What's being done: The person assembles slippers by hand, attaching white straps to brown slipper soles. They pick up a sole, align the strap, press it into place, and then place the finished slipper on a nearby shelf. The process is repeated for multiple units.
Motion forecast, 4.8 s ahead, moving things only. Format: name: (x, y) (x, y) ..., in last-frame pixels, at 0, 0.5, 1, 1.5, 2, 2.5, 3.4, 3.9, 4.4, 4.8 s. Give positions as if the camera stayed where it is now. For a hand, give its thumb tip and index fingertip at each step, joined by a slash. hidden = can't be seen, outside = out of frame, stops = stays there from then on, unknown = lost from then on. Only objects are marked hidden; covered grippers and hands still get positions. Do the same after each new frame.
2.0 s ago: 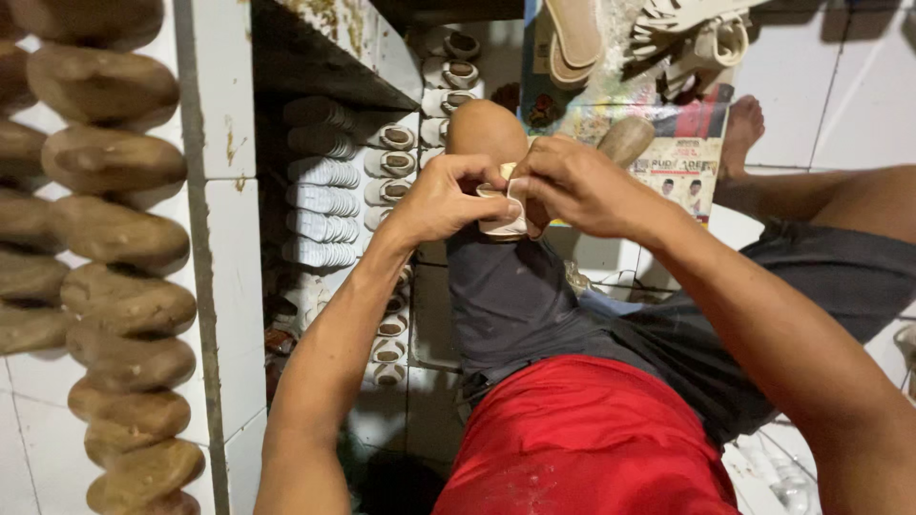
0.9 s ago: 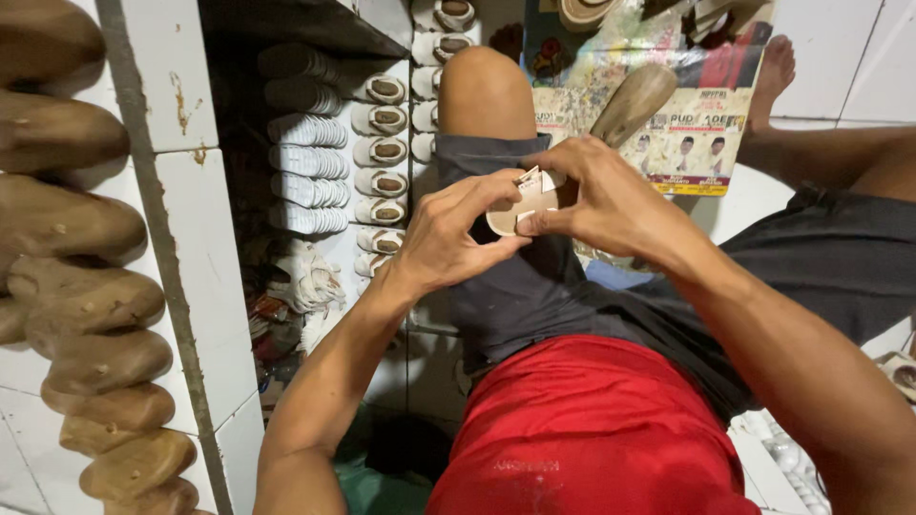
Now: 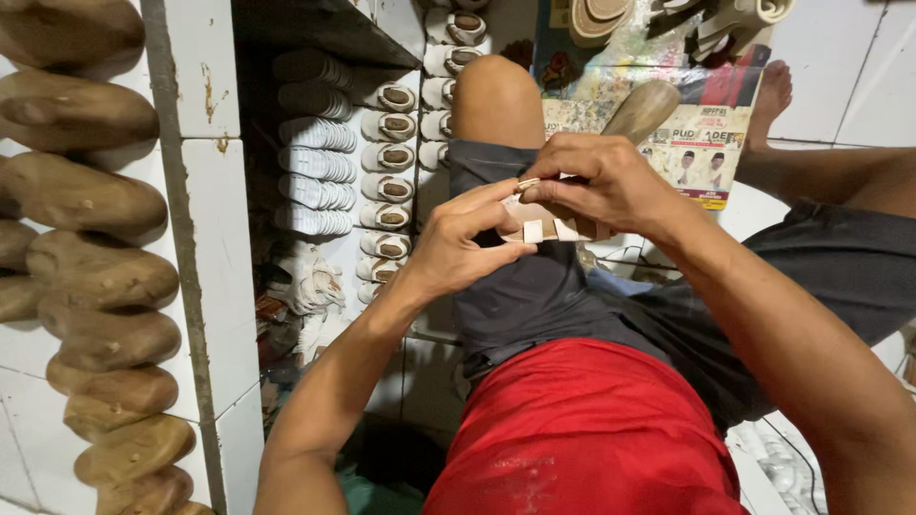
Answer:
white strapped sandal on a last: (545, 217) (579, 170) (587, 172) (564, 203) (520, 183) (528, 198) (566, 138) (642, 125) (588, 151) (575, 157)
left hand: (525, 251)/(508, 232) (506, 230)/(557, 212) (523, 212)/(592, 195) (520, 222)/(572, 222) (514, 221)/(495, 206) (509, 227)/(495, 211) (558, 206)/(507, 190) (614, 182)/(610, 110) (552, 99)/(586, 76) (536, 111)/(597, 122)
right hand: (532, 194)/(525, 178) (564, 121)/(556, 127) (563, 112)/(555, 133) (553, 161)/(601, 141) (545, 190)/(531, 128) (523, 187)/(518, 169) (648, 156)/(663, 93) (640, 179)/(629, 126) (671, 223)/(707, 147) (659, 214)/(659, 175)

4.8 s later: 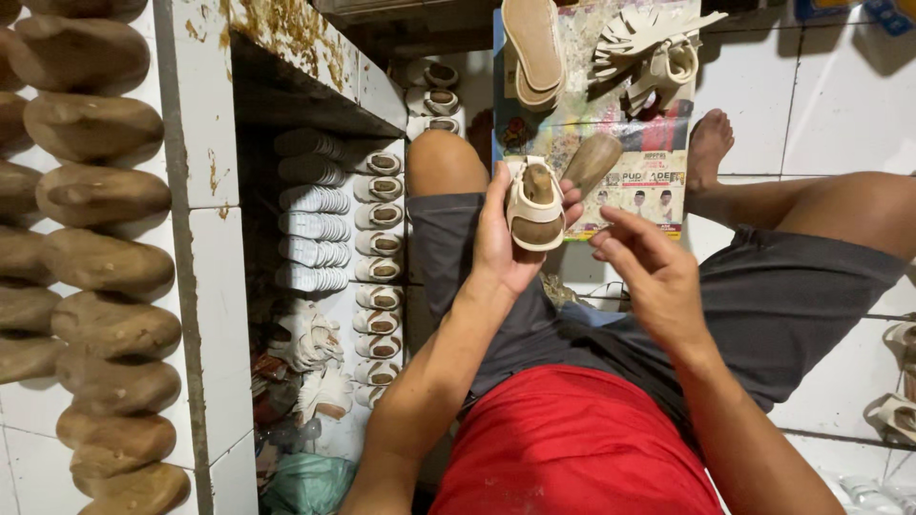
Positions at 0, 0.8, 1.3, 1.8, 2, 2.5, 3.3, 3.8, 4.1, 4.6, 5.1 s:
white strapped sandal on a last: (534, 203) (543, 215) (605, 176) (580, 259) (573, 314) (566, 336) (570, 330) (414, 250) (427, 245) hidden hidden
wooden shoe last: (590, 164) (590, 164) (590, 164) (590, 164) (590, 164) (590, 164) (590, 164) (590, 164) (590, 164) (588, 171) (661, 244)
left hand: (495, 167)/(549, 172) (511, 177)/(560, 189) (620, 247)/(585, 157) (570, 270)/(568, 220) (560, 301)/(574, 272) (566, 312)/(571, 300) (536, 283)/(564, 270) (407, 255)/(393, 240) (420, 217)/(411, 228) (409, 198)/(398, 200) (549, 35)/outside
right hand: (608, 246)/(604, 213) (567, 266)/(596, 203) (624, 230)/(609, 187) (600, 259)/(581, 228) (599, 306)/(580, 277) (586, 327)/(576, 286) (620, 293)/(604, 269) (699, 230)/(688, 227) (745, 266)/(740, 261) (568, 209)/(602, 172) (711, 249)/(646, 225)

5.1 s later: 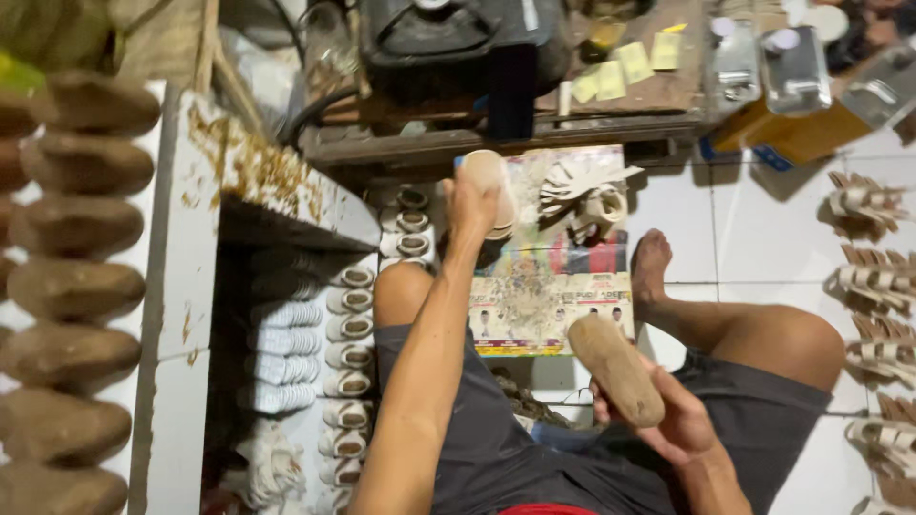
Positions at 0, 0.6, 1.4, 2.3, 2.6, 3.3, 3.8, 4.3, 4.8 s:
wooden shoe last: (615, 369) (615, 334) (603, 338) (563, 346) (524, 359) (589, 288) (587, 241) (572, 304) (624, 339)
brown sole with pale rim: (488, 186) (478, 252) (577, 280) (545, 290) (513, 317) hidden hidden (546, 241) (616, 253)
white multi-strap sandal upper: (593, 217) (593, 217) (593, 217) (593, 217) (593, 217) (581, 219) (788, 128) (615, 338) (681, 334)
left hand: (502, 179)/(455, 144) (445, 227)/(487, 214) (634, 406)/(566, 271) (578, 391)/(525, 288) (517, 384)/(490, 308) (589, 330)/(594, 255) (568, 276)/(591, 212) (575, 343)/(524, 239) (650, 429)/(598, 259)
right hand: (662, 372)/(603, 344) (604, 362)/(611, 308) (611, 377)/(644, 346) (585, 395)/(606, 355) (597, 274)/(607, 241) (586, 200)/(595, 192) (783, 168)/(769, 168) (586, 354)/(605, 319) (626, 364)/(669, 341)

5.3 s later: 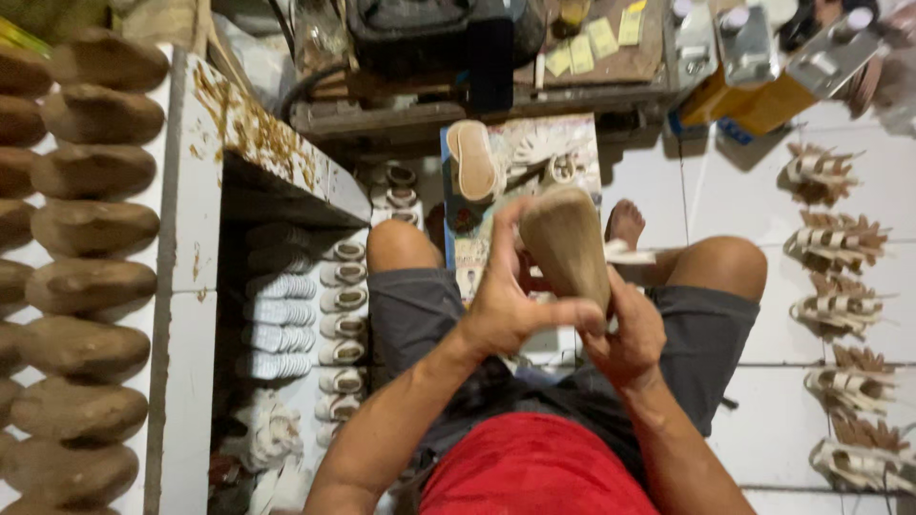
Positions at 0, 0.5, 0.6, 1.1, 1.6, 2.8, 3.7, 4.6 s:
wooden shoe last: (567, 253) (517, 242) (507, 227) (536, 272) (539, 305) (540, 457) (536, 454) (529, 456)
white multi-strap sandal upper: (627, 260) (597, 258) (555, 256) (545, 240) (552, 270) (544, 427) (537, 424) (532, 422)
left hand: (588, 314)/(536, 195) (536, 265)/(501, 202) (526, 269)/(503, 215) (548, 299)/(535, 259) (557, 329)/(526, 248) outside/(541, 403) (525, 471)/(527, 396) (524, 436)/(521, 405)
right hand: (583, 296)/(612, 265) (631, 312)/(632, 313) (577, 326)/(584, 313) (555, 307)/(571, 305) (593, 304)/(649, 266) (556, 444)/(576, 403) (545, 448)/(541, 411) (550, 444)/(536, 404)

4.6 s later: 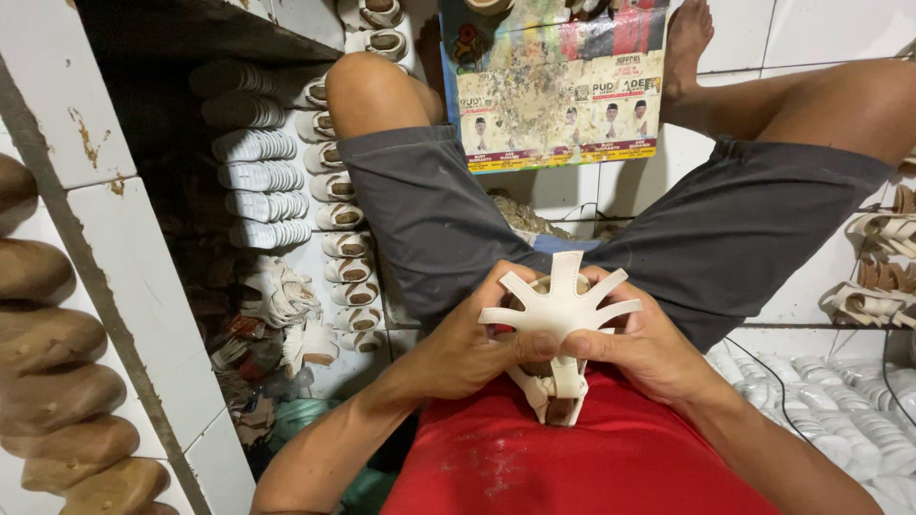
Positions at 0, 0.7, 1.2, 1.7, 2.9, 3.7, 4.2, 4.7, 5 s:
wooden shoe last: (552, 351) (556, 350) (542, 359) (516, 359) (561, 353) (560, 353) (555, 351) (526, 373) (517, 373)
white multi-strap sandal upper: (558, 319) (563, 321) (535, 334) (498, 332) (564, 321) (560, 317) (556, 318) (512, 347) (492, 343)
left hand: (551, 341)/(545, 296) (557, 346)/(549, 290) (525, 362)/(514, 301) (488, 355)/(475, 286) (558, 355)/(550, 298) (554, 343)/(546, 296) (552, 348)/(544, 297) (505, 368)/(491, 309) (486, 366)/(472, 300)
right hand: (577, 339)/(559, 287) (577, 340)/(561, 294) (563, 344)/(549, 309) (554, 323)/(542, 327) (577, 340)/(561, 300) (577, 334)/(554, 288) (575, 338)/(554, 280) (552, 355)/(553, 338) (549, 338)/(531, 333)

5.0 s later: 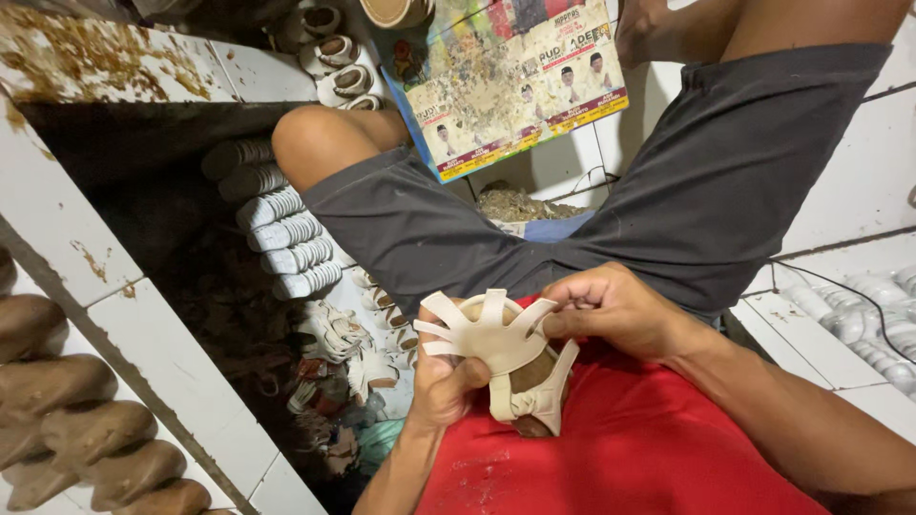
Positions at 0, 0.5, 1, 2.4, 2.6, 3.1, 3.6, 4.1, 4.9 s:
wooden shoe last: (522, 369) (516, 380) (516, 389) (595, 338) (571, 319) (563, 325) (612, 348) (573, 346) (547, 355)
brown sole with pale rim: (491, 303) (486, 317) (483, 335) hidden hidden hidden (635, 273) (584, 275) hidden
white multi-strap sandal upper: (491, 345) (486, 360) (492, 377) (612, 295) (577, 273) (571, 283) (637, 320) (580, 327) (558, 332)
left hand: (481, 371)/(465, 307) (470, 384)/(478, 320) (475, 406)/(465, 331) (535, 307)/(551, 306) (522, 285)/(535, 282) (519, 291)/(531, 283) (561, 319)/(572, 320) (518, 347)/(522, 231) (553, 342)/(540, 297)
right hand: (549, 327)/(534, 325) (534, 337)/(526, 343) (530, 354)/(520, 344) (631, 312)/(600, 260) (590, 289)/(568, 235) (590, 300)/(565, 244) (677, 330)/(633, 270) (603, 354)/(577, 240) (552, 268)/(569, 270)

